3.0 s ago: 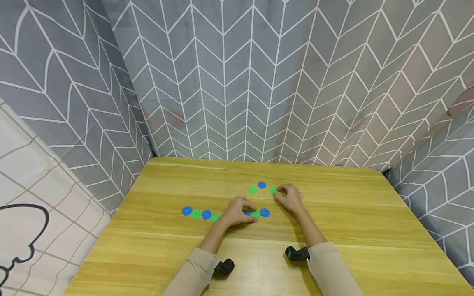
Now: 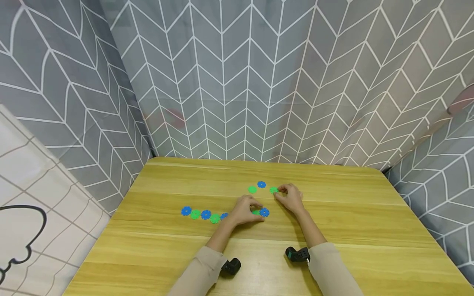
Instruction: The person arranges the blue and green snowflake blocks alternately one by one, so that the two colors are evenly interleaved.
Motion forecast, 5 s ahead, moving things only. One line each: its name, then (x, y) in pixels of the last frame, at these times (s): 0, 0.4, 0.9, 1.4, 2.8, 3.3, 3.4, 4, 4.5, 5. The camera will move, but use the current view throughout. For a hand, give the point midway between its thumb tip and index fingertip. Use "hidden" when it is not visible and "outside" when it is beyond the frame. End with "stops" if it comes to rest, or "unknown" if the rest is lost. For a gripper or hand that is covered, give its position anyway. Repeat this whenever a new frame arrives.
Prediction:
green snowflake block: (273, 190) (274, 190) (272, 201) (274, 212) stops
blue snowflake block: (261, 184) (261, 184) (261, 184) (261, 184) (261, 184) (261, 184) (261, 184) (262, 185) (269, 187) (271, 187)
green snowflake block: (253, 189) (253, 189) (253, 189) (253, 189) (253, 189) (253, 189) (253, 189) (255, 190) (264, 192) (264, 192)
right hand: (276, 194) (276, 194) (275, 205) (276, 216) (267, 189) (261, 186) (259, 186) (258, 186) (266, 188) (272, 188)

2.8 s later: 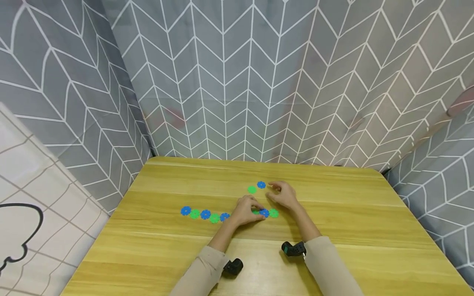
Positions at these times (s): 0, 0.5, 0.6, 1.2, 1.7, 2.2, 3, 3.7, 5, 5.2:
blue snowflake block: (261, 185) (261, 185) (261, 185) (262, 185) (269, 187) (271, 188) (277, 189) (277, 190) (284, 206) (284, 209)
green snowflake block: (252, 190) (252, 190) (252, 190) (255, 191) (263, 192) stops
right hand: (267, 190) (261, 186) (259, 186) (257, 186) (266, 188) (272, 189) (280, 193) (280, 193) (288, 209) (287, 212)

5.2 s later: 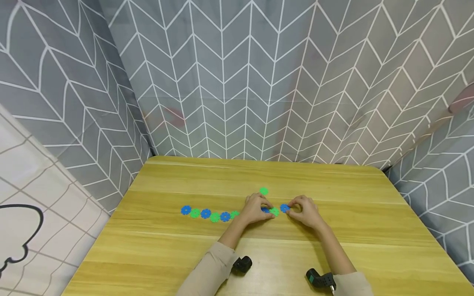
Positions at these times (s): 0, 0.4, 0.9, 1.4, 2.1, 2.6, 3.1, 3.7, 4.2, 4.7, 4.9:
green snowflake block: (264, 191) (264, 191) (264, 191) (264, 191) (264, 191) (268, 192) (288, 193) (292, 197) stops
right hand: (287, 211) (285, 210) (285, 212) (285, 212) (267, 190) (268, 194) (288, 195) (295, 200) stops

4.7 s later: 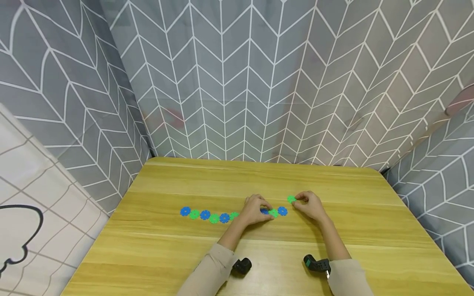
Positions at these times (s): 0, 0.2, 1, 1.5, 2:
green snowflake block: (291, 199) (291, 199) (291, 199) (291, 203) (292, 210)
left hand: (273, 216) (274, 215) (284, 215) stops
right hand: (294, 203) (294, 203) (295, 203) (295, 206) (295, 214)

